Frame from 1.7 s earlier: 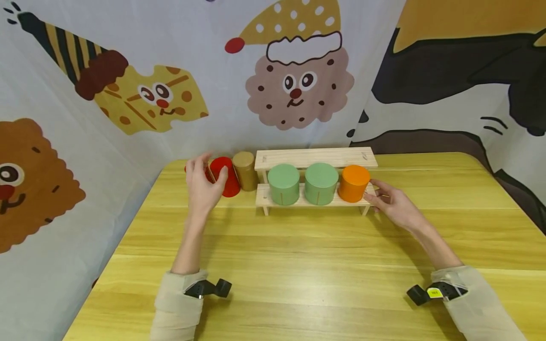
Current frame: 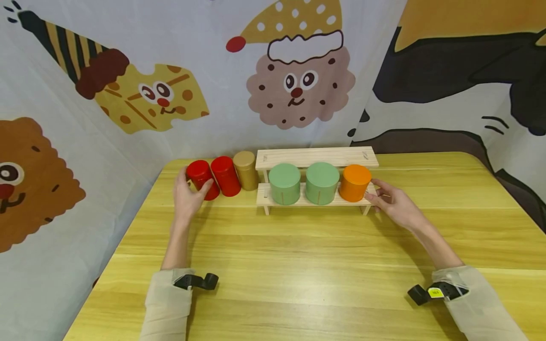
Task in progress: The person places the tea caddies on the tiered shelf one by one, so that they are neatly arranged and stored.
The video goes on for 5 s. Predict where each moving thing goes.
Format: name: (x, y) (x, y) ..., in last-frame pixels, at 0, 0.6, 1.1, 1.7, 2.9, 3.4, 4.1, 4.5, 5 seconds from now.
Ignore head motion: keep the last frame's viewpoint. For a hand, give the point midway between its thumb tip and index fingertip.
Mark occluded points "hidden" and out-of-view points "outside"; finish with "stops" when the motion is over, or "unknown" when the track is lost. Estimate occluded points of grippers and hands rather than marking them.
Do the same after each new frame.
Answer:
tall red tea caddy: (202, 180) (199, 179) (196, 169) (211, 158) (266, 146) (293, 144) (319, 141) (337, 130) (352, 128)
left hand: (200, 174) (196, 170) (194, 160) (209, 149) (267, 136) (295, 135) (323, 130) (341, 121) (356, 117)

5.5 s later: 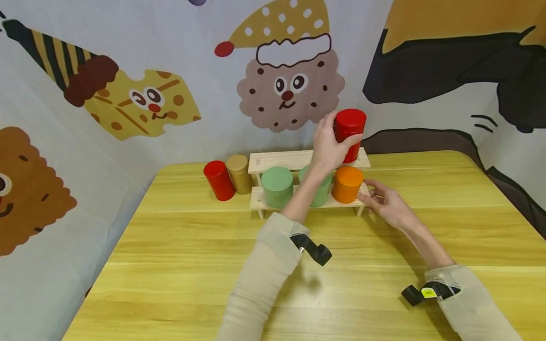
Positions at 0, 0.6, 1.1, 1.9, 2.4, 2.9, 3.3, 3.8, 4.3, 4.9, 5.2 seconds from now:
left hand: (353, 122) (354, 126) (348, 127) (335, 127) (304, 132) (274, 141) (248, 149) (226, 158) (216, 167) (218, 173) (218, 173)

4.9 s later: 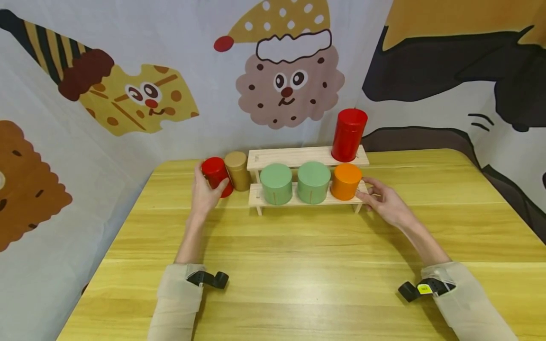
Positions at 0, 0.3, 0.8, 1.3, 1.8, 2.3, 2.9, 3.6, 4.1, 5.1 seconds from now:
tall red tea caddy: (218, 177) (217, 177) (213, 171) (206, 160) (212, 151) (234, 146) (258, 140) (289, 134) (302, 133) (313, 136)
left hand: (216, 170) (216, 170) (212, 164) (206, 153) (211, 144) (233, 141) (259, 133) (291, 125) (306, 123) (318, 126)

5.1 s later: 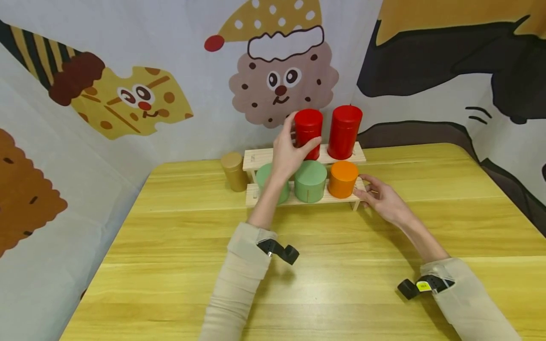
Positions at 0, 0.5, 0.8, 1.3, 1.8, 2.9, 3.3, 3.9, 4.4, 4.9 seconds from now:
tall gold tea caddy: (235, 171) (235, 171) (235, 171) (235, 171) (235, 171) (235, 171) (235, 171) (231, 172) (231, 172) (224, 167)
left hand: (312, 124) (310, 125) (303, 127) (287, 127) (266, 135) (231, 153) (226, 159) (230, 165) (234, 167) (227, 161)

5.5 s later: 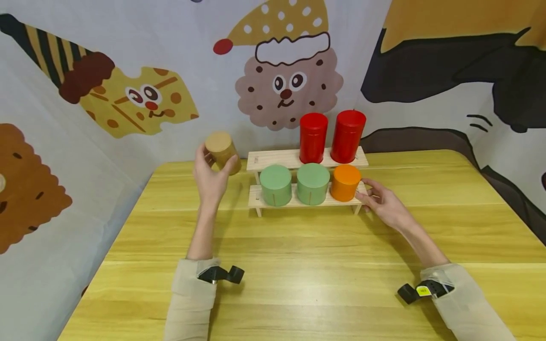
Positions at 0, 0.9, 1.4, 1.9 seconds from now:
tall gold tea caddy: (223, 153) (253, 137) (270, 137) (274, 140)
left hand: (224, 148) (254, 130) (272, 130) (276, 134)

